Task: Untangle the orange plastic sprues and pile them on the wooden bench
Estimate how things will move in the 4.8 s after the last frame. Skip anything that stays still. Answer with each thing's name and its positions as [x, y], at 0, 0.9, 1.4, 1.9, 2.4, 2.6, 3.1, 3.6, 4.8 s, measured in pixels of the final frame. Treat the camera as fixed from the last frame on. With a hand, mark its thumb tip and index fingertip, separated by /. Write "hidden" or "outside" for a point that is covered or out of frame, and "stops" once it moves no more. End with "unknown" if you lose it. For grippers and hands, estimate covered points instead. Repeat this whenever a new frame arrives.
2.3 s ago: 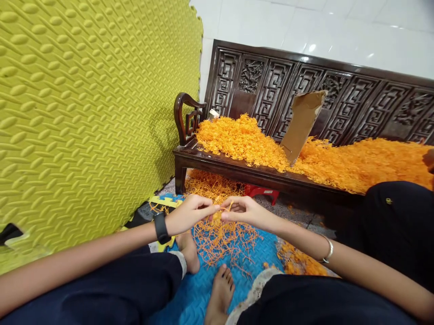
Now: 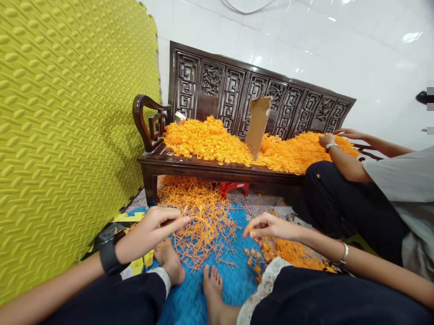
thin orange plastic sprue: [197, 221] [198, 213] [217, 217] [246, 259] [215, 210] [214, 208] [224, 199] [205, 188] hidden
left hand: [187, 221]/[168, 237] [191, 212]/[178, 229] [204, 216]/[189, 230] [230, 263]/[212, 268] [210, 211]/[192, 224] [212, 210]/[195, 223] [220, 208]/[215, 218] [195, 196]/[197, 187] [314, 266]/[305, 271]
right hand: [252, 237]/[246, 240] [233, 183]/[228, 185] [225, 224]/[222, 232] [270, 263]/[275, 281] [244, 173]/[236, 166] [237, 152]/[245, 144] [227, 194]/[217, 181] [208, 204]/[202, 209] [293, 285]/[297, 280]

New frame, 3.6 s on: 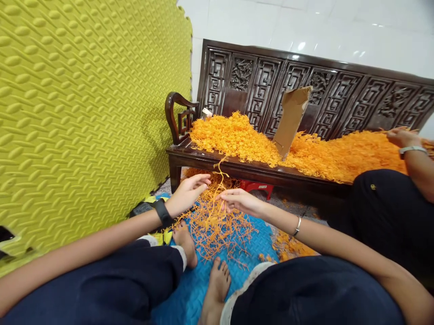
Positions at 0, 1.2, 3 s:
left hand: [209, 186]/[213, 179] [336, 286]/[323, 289] outside/[329, 318]
right hand: [222, 197]/[216, 201] [313, 306]/[319, 302] unknown

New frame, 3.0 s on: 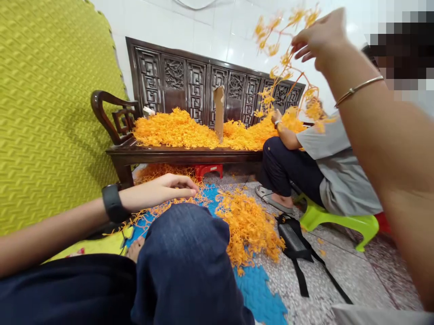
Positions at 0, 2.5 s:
tangled bunch of orange plastic sprues: [290, 63] [159, 202]
right hand: [283, 48]/[292, 53] [156, 185]/[160, 187]

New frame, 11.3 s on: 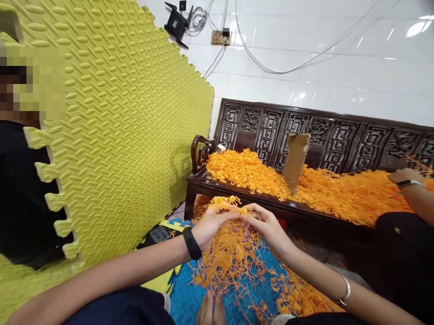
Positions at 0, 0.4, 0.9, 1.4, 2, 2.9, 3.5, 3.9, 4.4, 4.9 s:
tangled bunch of orange plastic sprues: [227, 237] [219, 253] [202, 241] [236, 267] [230, 252] [230, 243] [211, 245] [210, 238] [219, 251] [211, 257]
left hand: [243, 214]/[241, 214] [237, 254]/[222, 264] [212, 239]/[200, 249] [232, 255]/[220, 264] [245, 250]/[237, 244] [240, 220]/[233, 226] [228, 221]/[219, 229] [229, 224]/[220, 235] [234, 227]/[230, 248] [234, 236]/[224, 255]
right hand: [242, 216]/[242, 215] [241, 266]/[245, 262] [249, 248]/[251, 248] [250, 176]/[252, 179] [240, 220]/[242, 225] [262, 203]/[267, 207] [255, 181]/[254, 173] [240, 199]/[236, 203] [232, 221]/[236, 226] unknown

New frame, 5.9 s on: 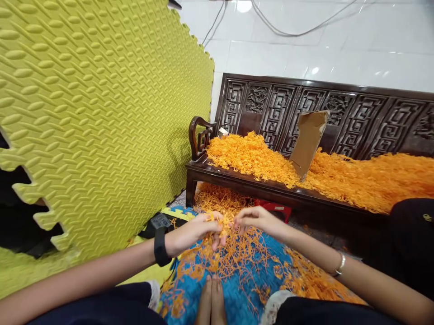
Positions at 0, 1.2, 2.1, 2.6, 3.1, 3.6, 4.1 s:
tangled bunch of orange plastic sprues: [207, 246] [210, 254] [222, 267] [203, 275] [197, 272] [215, 256] [213, 274]
left hand: [226, 230]/[226, 230] [231, 253]/[232, 235] [249, 251]/[237, 264] [228, 239]/[216, 259] [219, 256]/[205, 268] [223, 215]/[218, 226] [230, 241]/[217, 258]
right hand: [237, 223]/[233, 226] [277, 158]/[284, 149] [241, 232]/[243, 234] [260, 210]/[262, 212] [260, 175]/[259, 173] [236, 224]/[233, 235] [237, 259]/[246, 258]

